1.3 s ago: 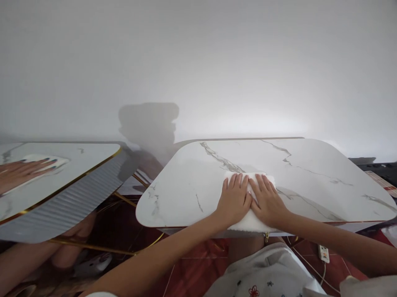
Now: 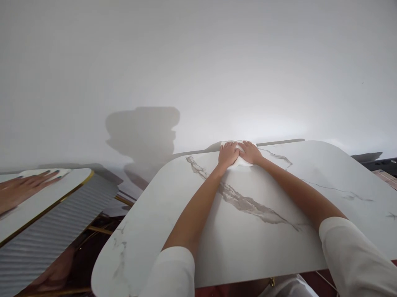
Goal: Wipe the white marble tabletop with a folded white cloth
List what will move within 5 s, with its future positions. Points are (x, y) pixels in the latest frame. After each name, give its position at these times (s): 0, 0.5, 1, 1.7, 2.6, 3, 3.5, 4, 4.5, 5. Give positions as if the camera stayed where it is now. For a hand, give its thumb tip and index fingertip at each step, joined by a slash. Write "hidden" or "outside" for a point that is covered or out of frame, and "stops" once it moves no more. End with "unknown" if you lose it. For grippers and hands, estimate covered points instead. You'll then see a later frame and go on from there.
folded white cloth: (239, 154) (246, 155) (254, 170) (261, 212) (282, 197) (265, 164) (254, 152) (265, 151) (277, 165) (293, 195)
left hand: (236, 149)/(239, 144) (243, 150)/(245, 144) (250, 165)/(252, 156) (256, 203)/(258, 185) (280, 191)/(278, 176) (262, 158)/(263, 151) (253, 146)/(255, 143) (264, 146)/(264, 142) (276, 160)/(275, 152) (291, 191)/(286, 174)
right hand: (239, 151)/(238, 144) (246, 152)/(246, 144) (253, 168)/(252, 157) (261, 207)/(259, 187) (280, 194)/(277, 176) (264, 160)/(262, 150) (255, 148)/(253, 142) (265, 148)/(263, 141) (277, 162)/(273, 151) (292, 192)/(286, 175)

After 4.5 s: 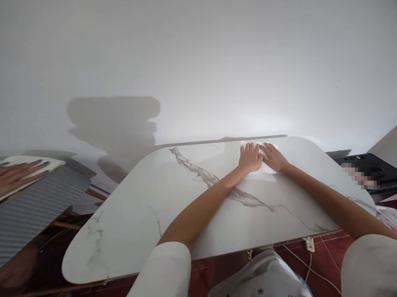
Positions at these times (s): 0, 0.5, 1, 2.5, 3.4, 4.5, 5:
folded white cloth: (261, 158) (272, 184) (279, 211) (264, 147) (272, 144) (300, 191) (320, 206)
left hand: (259, 153)/(259, 146) (271, 180)/(268, 166) (279, 203)/(275, 183) (264, 143)/(264, 137) (274, 139)/(271, 135) (303, 187)/(297, 171) (325, 200)/(315, 180)
right hand: (260, 155)/(258, 146) (271, 182)/(267, 167) (281, 206)/(276, 184) (267, 144)/(265, 137) (275, 139)/(273, 134) (303, 187)/(296, 170) (321, 198)/(316, 179)

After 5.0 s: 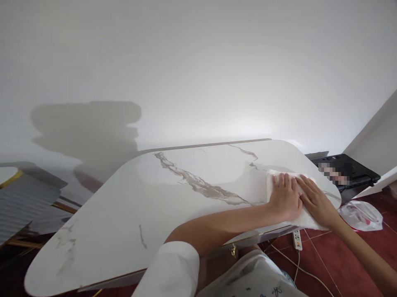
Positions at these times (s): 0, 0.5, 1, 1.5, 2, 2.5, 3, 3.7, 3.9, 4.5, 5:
folded white cloth: (297, 200) (289, 181) (269, 159) (253, 148) (259, 148) (268, 154) (284, 171) (299, 192) (300, 188) (285, 162) (271, 151)
left hand: (300, 195)/(293, 178) (291, 177)/(288, 165) (269, 153)/(269, 147) (253, 145)/(254, 141) (260, 143)/(259, 139) (270, 149)/(268, 144) (285, 166)/(282, 157) (301, 187)/(296, 173) (303, 183)/(298, 171) (286, 157)/(285, 152) (272, 147)/(272, 143)
right hand: (298, 194)/(293, 176) (292, 176)/(287, 164) (272, 153)/(269, 146) (257, 145)/(253, 139) (261, 143)/(258, 138) (270, 149)/(267, 143) (286, 166)/(281, 156) (301, 185)/(295, 172) (303, 181)/(298, 170) (288, 157)/(285, 150) (274, 147)/(272, 141)

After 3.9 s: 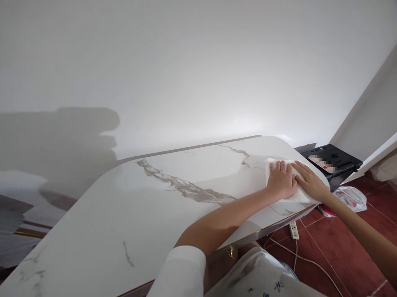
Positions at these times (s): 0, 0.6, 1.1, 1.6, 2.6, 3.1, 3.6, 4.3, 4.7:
folded white cloth: (292, 181) (277, 158) (262, 148) (242, 144) (240, 150) (244, 170) (240, 207) (229, 174) (223, 158)
left hand: (294, 177)/(289, 165) (277, 153)/(276, 147) (262, 144)/(263, 139) (242, 141)/(244, 137) (240, 146)/(241, 141) (242, 165)/(242, 157) (236, 199)/(237, 183) (227, 171)/(229, 161) (220, 155)/(223, 149)
right hand: (295, 175)/(289, 164) (279, 153)/(276, 146) (265, 143)/(262, 138) (245, 140)/(243, 136) (243, 145)/(241, 140) (245, 165)/(242, 156) (239, 198)/(235, 180) (232, 169)/(228, 160) (225, 153)/(222, 149)

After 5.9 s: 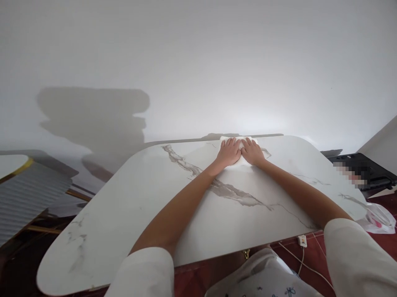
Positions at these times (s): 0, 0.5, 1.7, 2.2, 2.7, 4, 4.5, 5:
folded white cloth: (239, 152) (242, 168) (236, 178) (226, 153) (187, 154) (104, 214) (110, 245) (150, 184)
left hand: (238, 149)/(241, 142) (239, 164)/(242, 154) (234, 173)/(238, 162) (223, 150)/(228, 142) (185, 150)/(191, 142) (94, 215)/(110, 188) (107, 241)/(120, 209) (149, 179)/(154, 165)
right hand: (243, 148)/(241, 140) (245, 163)/(244, 153) (240, 172)/(238, 161) (228, 149)/(229, 142) (188, 149)/(193, 142) (98, 210)/(116, 186) (112, 238)/(124, 208) (154, 176)/(158, 165)

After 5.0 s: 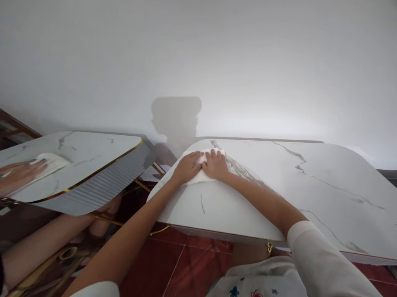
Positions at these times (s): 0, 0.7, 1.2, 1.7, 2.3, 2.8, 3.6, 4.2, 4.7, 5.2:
folded white cloth: (200, 167) (207, 147) (223, 145) (221, 153) (201, 184) (202, 204) (229, 153) (239, 145) (244, 147) (242, 158)
left hand: (200, 164)/(204, 154) (205, 145)/(209, 139) (220, 143)/(224, 137) (218, 151)/(224, 143) (199, 182)/(205, 168) (199, 200)/(206, 182) (227, 151)/(231, 143) (237, 143)/(241, 136) (242, 145)/(246, 138) (240, 155)/(244, 147)
right hand: (204, 162)/(207, 154) (208, 143)/(210, 138) (223, 141)/(225, 137) (222, 149)/(226, 143) (202, 181)/(208, 167) (203, 201)/(208, 182) (230, 151)/(232, 143) (241, 142)/(241, 137) (246, 145)/(247, 138) (244, 155)/(245, 146)

